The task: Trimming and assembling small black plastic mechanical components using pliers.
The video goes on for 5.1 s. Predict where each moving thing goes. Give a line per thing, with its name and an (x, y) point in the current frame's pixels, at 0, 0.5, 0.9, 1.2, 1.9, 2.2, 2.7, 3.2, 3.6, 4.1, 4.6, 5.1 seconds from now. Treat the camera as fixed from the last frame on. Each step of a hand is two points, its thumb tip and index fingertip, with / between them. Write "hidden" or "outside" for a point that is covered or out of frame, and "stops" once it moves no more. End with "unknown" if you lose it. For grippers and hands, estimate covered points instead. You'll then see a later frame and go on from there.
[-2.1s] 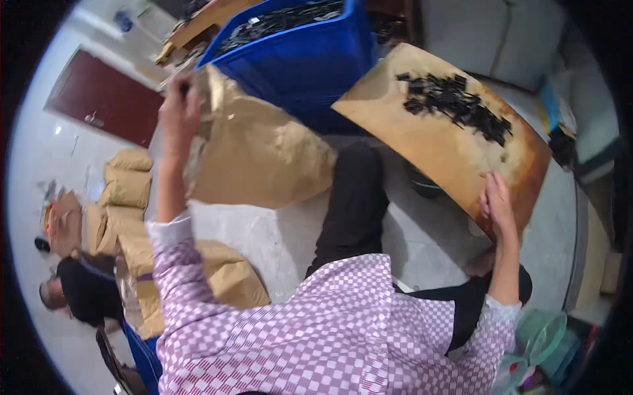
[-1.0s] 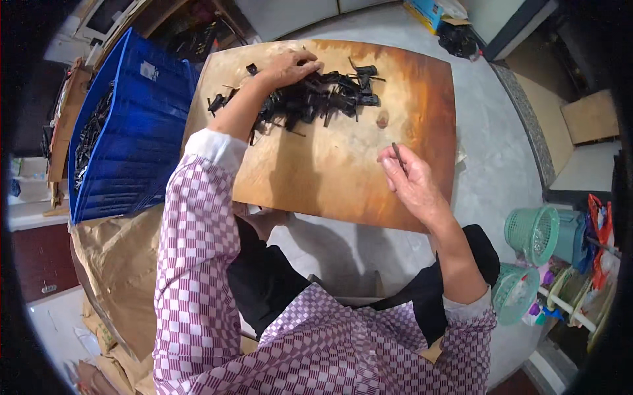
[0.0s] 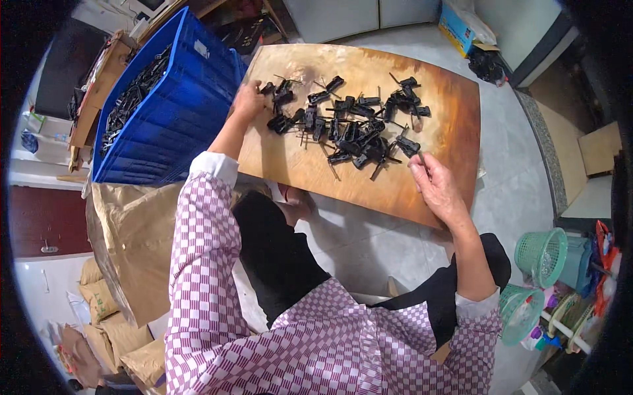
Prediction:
red-handled trimming knife: (423, 163) (418, 163) (416, 164) (415, 170) (415, 186) (416, 190) (400, 173) (396, 167) (424, 176) (425, 181) (422, 191) (409, 203)
black plastic part with stems: (265, 89) (309, 114) (392, 177) (389, 171) (391, 188) (396, 184) (384, 163) (386, 163) (388, 160) (399, 181) (397, 173) (399, 162)
left hand: (261, 93)/(261, 83) (311, 107)/(308, 96) (391, 181)/(387, 167) (390, 176)/(384, 154) (393, 193)/(400, 157) (401, 191)/(406, 161) (395, 170)/(393, 154) (390, 169)/(388, 151) (391, 157)/(398, 137) (397, 174)/(413, 153) (401, 174)/(409, 153) (399, 165)/(405, 146)
right hand: (414, 164)/(412, 165) (406, 163)/(406, 161) (397, 162)/(394, 154) (397, 168)/(394, 165) (397, 169)/(395, 180) (401, 164)/(397, 176) (401, 168)/(397, 180) (392, 166)/(392, 177) (411, 152)/(402, 157) (407, 165)/(396, 155) (408, 160)/(398, 158) (402, 165)/(393, 161)

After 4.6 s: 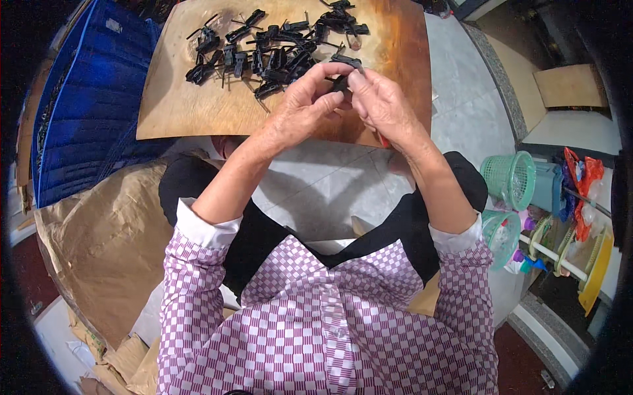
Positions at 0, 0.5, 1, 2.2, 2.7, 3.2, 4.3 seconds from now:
red-handled trimming knife: (374, 111) (360, 127) (362, 126) hidden hidden (363, 108) (361, 122)
black plastic part with stems: (340, 85) (340, 75) (335, 80) (308, 112) (303, 121) (303, 127) hidden
black plastic part with stems: hidden hidden hidden (346, 95) (345, 101) (345, 106) (341, 72)
left hand: (345, 93)/(352, 70) (342, 84)/(346, 64) (335, 84)/(342, 62) (323, 75)/(346, 84) (316, 86)/(338, 95) (333, 100)/(344, 99) (340, 83)/(343, 65)
right hand: (352, 76)/(340, 79) (346, 84)/(334, 84) (340, 86)/(331, 86) (361, 97)/(349, 79) (359, 105)/(347, 84) (359, 107)/(348, 79) (347, 79)/(339, 70)

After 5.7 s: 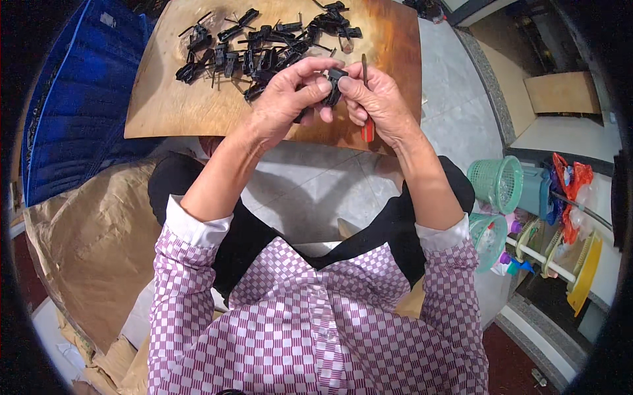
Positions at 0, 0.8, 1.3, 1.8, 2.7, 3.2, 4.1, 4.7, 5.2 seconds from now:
red-handled trimming knife: (367, 101) (337, 91) (332, 126) (374, 116) (360, 116) (351, 116) (336, 85) (336, 80) (369, 100)
black plastic part with stems: (333, 87) (317, 87) (298, 74) hidden hidden hidden hidden hidden hidden
black plastic part with stems: hidden hidden hidden hidden (341, 70) (329, 97) (320, 76) (328, 75) (315, 60)
left hand: (332, 87)/(340, 68) (329, 98)/(325, 82) (302, 87)/(295, 67) (39, 259)/(32, 250) (317, 58)/(318, 63) (325, 87)/(341, 86) (332, 88)/(329, 69) (327, 87)/(329, 65) (315, 54)/(321, 39)
right hand: (343, 79)/(340, 79) (334, 93)/(326, 104) (313, 82)/(302, 78) (354, 66)/(346, 72) (355, 85)/(357, 68) (355, 102)/(340, 81) (337, 87)/(334, 90) (333, 83)/(333, 92) (351, 70)/(342, 68)

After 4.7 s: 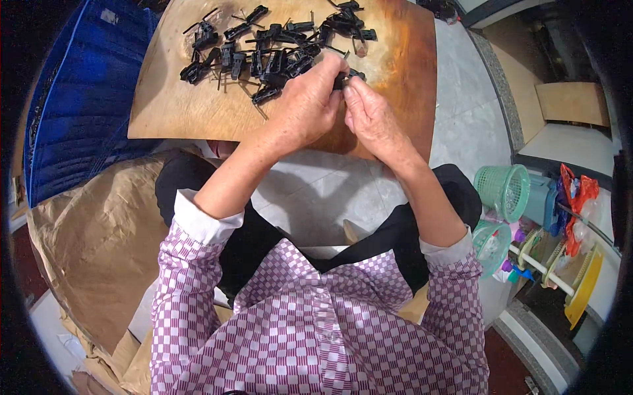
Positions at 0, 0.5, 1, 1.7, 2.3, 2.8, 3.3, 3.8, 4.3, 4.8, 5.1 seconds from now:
red-handled trimming knife: (348, 85) (382, 109) (387, 111) (366, 129) (362, 129) (385, 108) (371, 74) (369, 106) (370, 112) (367, 125) (362, 128)
black plastic part with stems: (340, 80) (327, 65) (350, 93) (343, 72) (350, 71) (335, 51) (294, 63) (304, 112) (307, 123) hidden hidden
black plastic part with stems: (357, 76) (357, 76) (357, 76) (357, 76) (357, 76) (357, 76) (355, 72) (350, 97) (346, 104) (346, 76) (347, 76)
left hand: (339, 92)/(341, 70) (327, 59)/(333, 42) (347, 85)/(367, 70) (341, 81)/(349, 59) (345, 82)/(354, 59) (332, 61)/(344, 44) (290, 39)/(301, 41) (331, 69)/(345, 87) (342, 90)/(354, 90) (341, 84)/(350, 67) (341, 83)/(350, 65)
right hand: (345, 88)/(344, 97) (364, 77)/(354, 74) (368, 83)/(357, 80) (360, 78)/(341, 86) (354, 81)/(342, 83) (361, 69)/(352, 69) (361, 82)/(371, 66) (375, 100)/(369, 83) (367, 104)/(362, 85) (359, 84)/(345, 77) (351, 84)/(340, 83)

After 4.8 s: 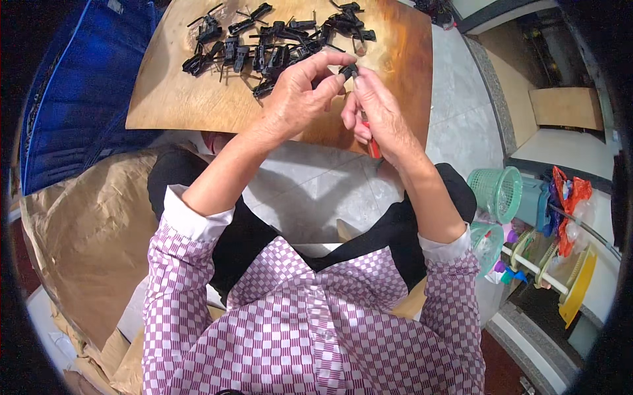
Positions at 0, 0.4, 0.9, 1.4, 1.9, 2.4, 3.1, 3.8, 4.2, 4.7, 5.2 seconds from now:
red-handled trimming knife: (366, 120) (361, 123) (365, 117) (386, 101) (378, 102) (365, 125) (361, 90) (357, 66) (334, 82) (354, 93) (378, 106)
black plastic part with stems: (348, 71) (349, 72) (345, 60) (343, 74) (348, 85) (335, 77) (304, 81) hidden hidden hidden hidden
black plastic part with stems: hidden hidden hidden hidden hidden hidden hidden (316, 77) (322, 83) (336, 84) (351, 74)
left hand: (342, 80)/(351, 64) (342, 79)/(351, 62) (342, 69)/(346, 51) (336, 69)/(344, 54) (351, 95)/(357, 73) (345, 91)/(346, 72) (301, 93)/(295, 72) (35, 244)/(27, 230) (281, 71)/(284, 67) (322, 75)/(326, 69) (358, 95)/(358, 58)
right hand: (360, 80)/(345, 73) (352, 80)/(340, 79) (352, 71)/(343, 71) (363, 77)/(360, 73) (356, 82)/(353, 84) (354, 85)/(342, 91) (331, 100)/(322, 86) (342, 69)/(345, 67) (329, 95)/(339, 83) (343, 95)/(350, 85) (355, 83)/(353, 86)

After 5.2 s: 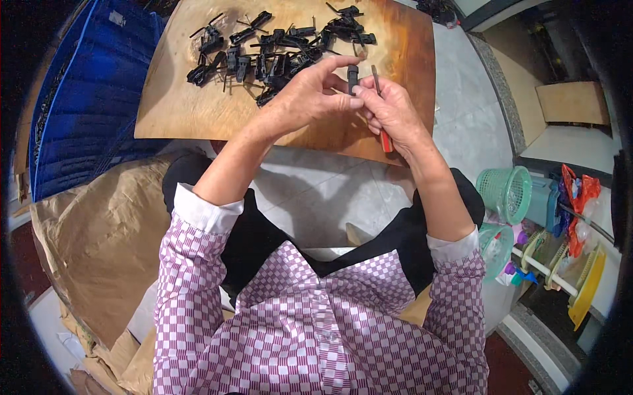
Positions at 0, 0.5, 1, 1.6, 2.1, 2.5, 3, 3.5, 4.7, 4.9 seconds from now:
red-handled trimming knife: (381, 111) (373, 115) (364, 124) (366, 129) (379, 112) (389, 101) (381, 102) (355, 98) (384, 59) (387, 55)
black plastic part with stems: (353, 79) (344, 71) (344, 75) (347, 77) (335, 64) (334, 68) (348, 83) (332, 79) (292, 76) (294, 86)
black plastic part with stems: (366, 39) (366, 39) (366, 39) (366, 39) (366, 39) (366, 39) (366, 39) (366, 39) (373, 42) (374, 56)
left hand: (360, 100)/(359, 63) (353, 86)/(355, 63) (346, 88)/(348, 70) (345, 87)/(351, 66) (336, 71)/(337, 49) (326, 67)/(335, 51) (346, 89)/(352, 69) (343, 88)/(342, 73) (295, 40)/(297, 58) (302, 48)/(306, 64)
right hand: (357, 88)/(356, 91) (368, 71)/(349, 77) (352, 81)/(342, 75) (348, 84)/(341, 77) (358, 78)/(352, 75) (365, 74)/(362, 72) (358, 78)/(354, 82) (355, 85)/(346, 98) (375, 49)/(380, 33) (376, 63)/(381, 53)

